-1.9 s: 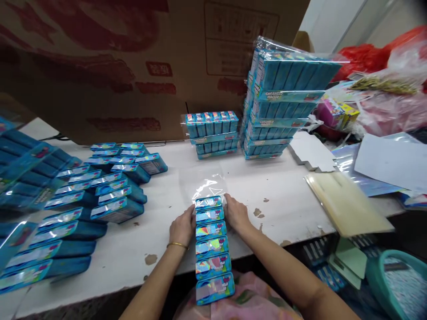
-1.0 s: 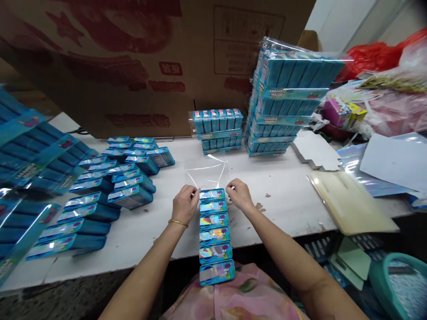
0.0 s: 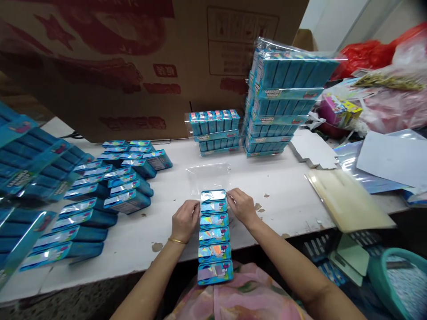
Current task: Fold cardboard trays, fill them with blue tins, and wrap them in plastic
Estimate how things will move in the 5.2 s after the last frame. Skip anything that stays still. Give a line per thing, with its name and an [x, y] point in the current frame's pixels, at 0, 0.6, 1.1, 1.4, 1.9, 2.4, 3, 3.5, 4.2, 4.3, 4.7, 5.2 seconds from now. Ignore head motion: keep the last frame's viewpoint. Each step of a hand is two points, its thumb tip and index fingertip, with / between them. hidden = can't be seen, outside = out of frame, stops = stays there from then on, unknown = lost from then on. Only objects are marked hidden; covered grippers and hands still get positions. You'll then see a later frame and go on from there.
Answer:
tray filled with blue tins: [214, 236] [214, 234] [214, 234] [214, 240] [213, 237] [214, 237] [212, 244] [206, 230] [184, 220] [184, 220] [202, 226] [199, 228]
clear plastic sleeve: [211, 181] [215, 183] [213, 184] [214, 189] [212, 187] [216, 192] [212, 220] [207, 231] [183, 218] [184, 219] [201, 225] [198, 227]
left hand: [198, 206]/[201, 203] [199, 209]/[196, 207] [201, 214]/[201, 217] [200, 223]/[202, 226] [199, 223]/[199, 224] [199, 222]/[199, 224] [197, 270]/[196, 272] [183, 268]/[181, 274] [152, 240]/[152, 236] [153, 238]/[152, 236] [164, 225]/[168, 224] [148, 225]/[158, 224]
right hand: [228, 195]/[226, 195] [229, 207]/[228, 206] [232, 207]/[231, 212] [234, 213]/[232, 215] [230, 202]/[229, 207] [232, 221]/[233, 221] [242, 260]/[244, 265] [224, 279]/[225, 280] [215, 190]/[220, 194] [216, 192]/[220, 195] [241, 223]/[244, 227] [244, 213]/[242, 219]

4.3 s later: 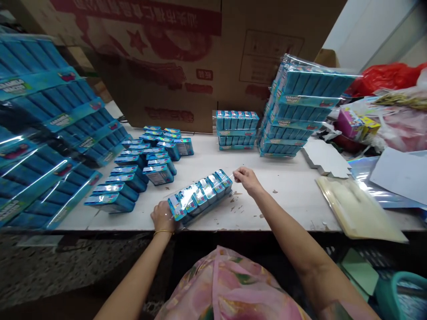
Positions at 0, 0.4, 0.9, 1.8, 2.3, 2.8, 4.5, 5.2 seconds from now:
tray filled with blue tins: [201, 196] [215, 204] [214, 204] [225, 126] [233, 102] [238, 105] stops
clear plastic sleeve: [201, 195] [215, 202] [213, 202] [225, 124] [233, 99] [238, 103] stops
left hand: [173, 208]/[171, 206] [183, 199]/[185, 200] [173, 194]/[179, 196] [195, 108]/[190, 102] [216, 76]/[213, 77] [222, 172]/[218, 173] [246, 211]/[244, 203] [245, 221]/[246, 220]
right hand: [233, 173]/[235, 178] [252, 200]/[253, 205] [255, 193]/[252, 199] [261, 108]/[261, 115] [266, 83]/[264, 84] [322, 209]/[340, 201] unknown

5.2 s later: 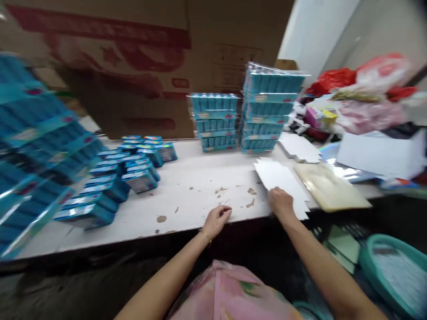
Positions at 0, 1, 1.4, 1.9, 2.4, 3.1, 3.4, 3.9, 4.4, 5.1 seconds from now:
white and blue foldable cardboard tray: [278, 182] [258, 174] [214, 197] [213, 193] [213, 197] [208, 191] [208, 191] [208, 188] stops
left hand: [232, 211]/[233, 210] [231, 202]/[237, 204] [196, 208]/[195, 208] [196, 220]/[201, 215] [204, 218]/[203, 225] [212, 214]/[208, 221] [215, 212]/[213, 218] [218, 211]/[213, 218] [209, 209]/[210, 206] [210, 217]/[210, 216]
right hand: [273, 196]/[271, 198] [261, 197]/[259, 198] [228, 241]/[219, 219] [226, 218]/[219, 215] [227, 237]/[219, 223] [219, 211]/[220, 215] [219, 212]/[220, 214] [225, 214]/[218, 213] [226, 208]/[216, 203] [218, 207]/[219, 210]

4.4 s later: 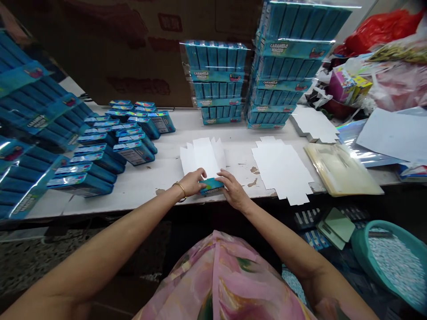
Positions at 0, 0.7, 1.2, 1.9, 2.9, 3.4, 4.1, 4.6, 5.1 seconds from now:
white and blue foldable cardboard tray: [204, 163] [204, 162] [210, 166] [207, 204] [208, 207] [209, 207] [206, 177] [207, 173] [213, 185]
left hand: [207, 186]/[208, 183] [208, 194]/[207, 192] [191, 167]/[191, 153] [185, 180]/[190, 170] [198, 176]/[196, 174] [198, 169]/[196, 178] [206, 206]/[206, 186] [203, 186]/[200, 185] [190, 182]/[202, 175]
right hand: [224, 186]/[214, 181] [216, 185]/[217, 187] [208, 194]/[205, 194] [213, 168]/[212, 168] [211, 173]/[209, 159] [207, 173]/[208, 174] [232, 169]/[232, 166] [214, 189]/[215, 182] [229, 173]/[228, 179]

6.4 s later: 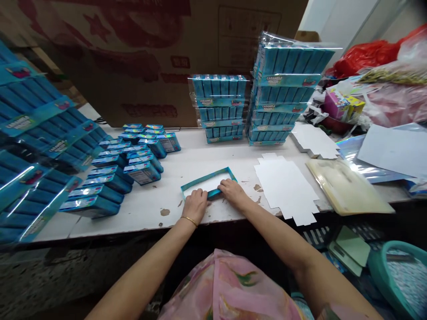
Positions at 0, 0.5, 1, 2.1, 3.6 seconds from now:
white and blue foldable cardboard tray: [209, 185] [212, 193] [213, 199] [198, 208] [198, 208]
bunch of four blue tins: [143, 166] [143, 166] [143, 166] [142, 166] [193, 178]
left hand: [210, 200]/[206, 197] [207, 201]/[202, 202] [199, 190]/[201, 191] [139, 175]/[115, 165] [188, 196]/[166, 163]
right hand: [221, 192]/[219, 190] [218, 199]/[222, 197] [225, 183]/[223, 185] [124, 155]/[123, 150] [197, 158]/[190, 157]

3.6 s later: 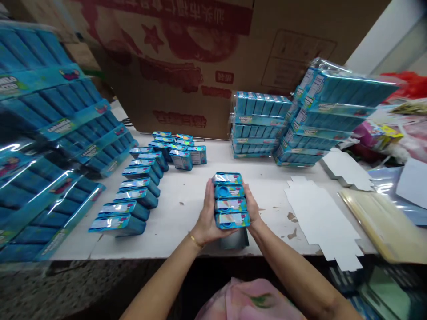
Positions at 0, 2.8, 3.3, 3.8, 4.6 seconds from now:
bunch of four blue tins: [231, 201] hidden hidden hidden [250, 203]
white-backed holographic sticker sheet: [412, 182] [412, 182] [425, 186] [426, 189] [375, 308]
left hand: [234, 227]/[208, 183] [325, 247]/[319, 224] unknown
right hand: [243, 183]/[231, 179] [404, 304]/[388, 293] outside outside outside

